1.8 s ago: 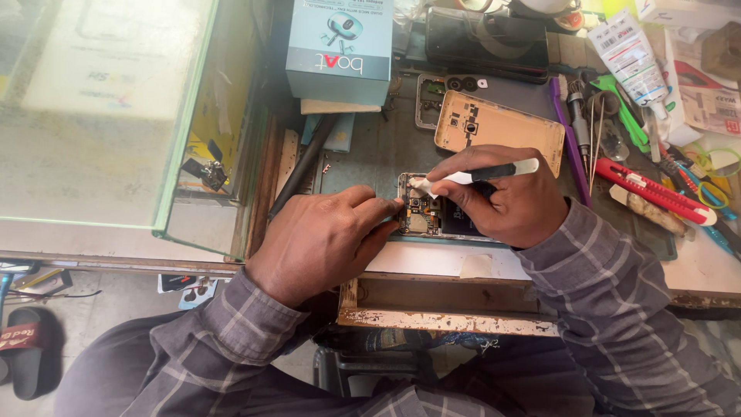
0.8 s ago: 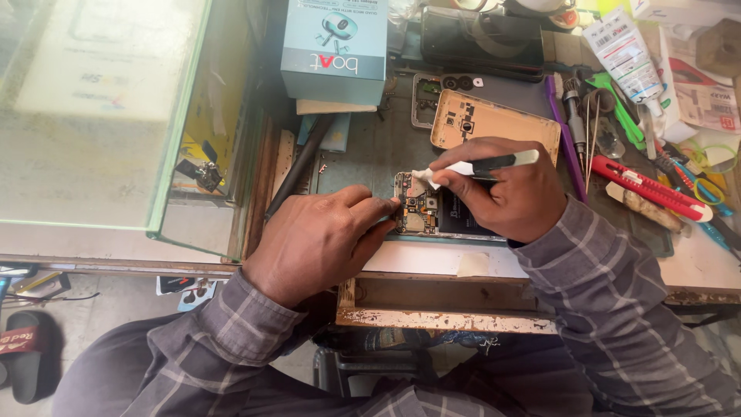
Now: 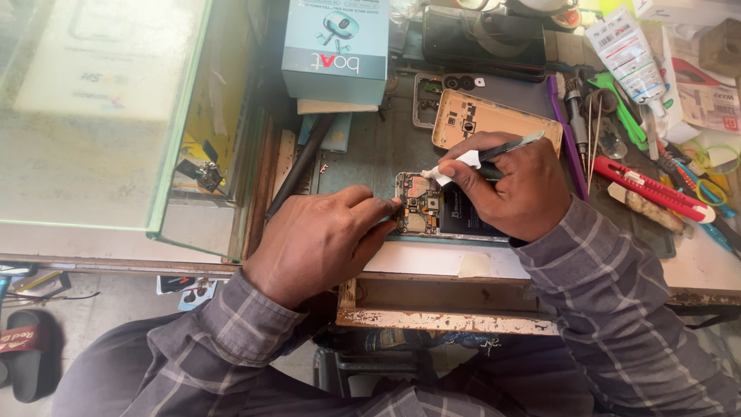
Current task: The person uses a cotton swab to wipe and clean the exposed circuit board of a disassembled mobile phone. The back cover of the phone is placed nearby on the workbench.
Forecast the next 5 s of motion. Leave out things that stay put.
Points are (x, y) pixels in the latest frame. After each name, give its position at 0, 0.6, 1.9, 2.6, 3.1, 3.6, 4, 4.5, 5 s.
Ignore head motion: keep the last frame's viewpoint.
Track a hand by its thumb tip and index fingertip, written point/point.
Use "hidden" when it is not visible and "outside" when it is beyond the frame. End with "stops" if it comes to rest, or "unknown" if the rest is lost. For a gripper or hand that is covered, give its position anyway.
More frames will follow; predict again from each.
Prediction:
white cotton wipe: (442, 173) (438, 172) (425, 190) (433, 196) (429, 195) (431, 191) (441, 191) (438, 192) (437, 200)
black and silver tweezers: (504, 148) (503, 151) (491, 170) (494, 166) (490, 170) (492, 169) (496, 161) (494, 160) (488, 168)
right hand: (440, 165)/(445, 162) (440, 166)/(445, 162) (430, 193)/(431, 181) (428, 195)/(436, 190) (429, 196)/(431, 187) (429, 192)/(435, 184) (436, 187)/(443, 185) (433, 187)/(441, 183) (431, 202)/(437, 194)

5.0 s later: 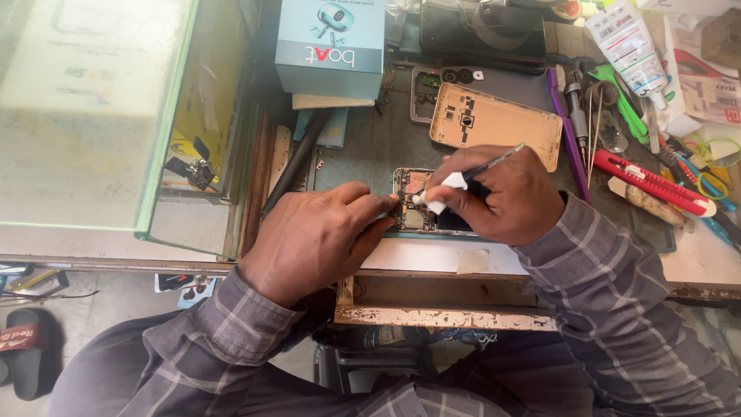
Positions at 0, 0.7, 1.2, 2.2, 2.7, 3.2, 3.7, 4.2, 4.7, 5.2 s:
white cotton wipe: (435, 197) (428, 209) (419, 216) (421, 203) (419, 216) (419, 217) (421, 218) (421, 214) (423, 207) (423, 207)
black and silver tweezers: (487, 164) (488, 179) (487, 193) (485, 170) (479, 184) (480, 190) (485, 194) (486, 192) stops
right hand: (429, 199)/(436, 191) (426, 213)/(428, 203) (426, 227)/(424, 214) (424, 203)/(425, 192) (423, 215)/(421, 205) (423, 224)/(423, 211) (425, 229)/(425, 213) (425, 223)/(424, 210) (427, 214)/(427, 201) (424, 213)/(427, 201)

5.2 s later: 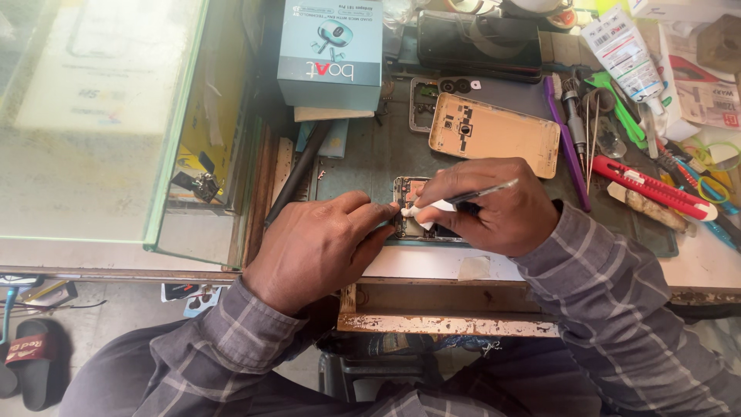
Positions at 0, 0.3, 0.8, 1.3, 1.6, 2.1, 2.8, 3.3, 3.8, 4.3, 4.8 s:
white cotton wipe: (420, 213) (420, 214) (420, 215) (421, 219) (421, 215) (418, 222) (419, 211) (419, 210) (424, 196) (421, 202) (421, 202)
black and silver tweezers: (479, 193) (480, 194) (477, 196) (477, 200) (476, 197) (476, 205) (477, 196) (477, 194) (493, 178) (478, 185) (481, 192)
right hand: (422, 219)/(424, 208) (424, 220)/(424, 205) (422, 221)/(422, 211) (422, 226)/(422, 213) (420, 220)/(421, 210) (421, 234)/(421, 214) (422, 219)/(423, 201) (421, 218)/(423, 202) (428, 199)/(429, 183) (423, 204)/(417, 192) (424, 210)/(421, 197)

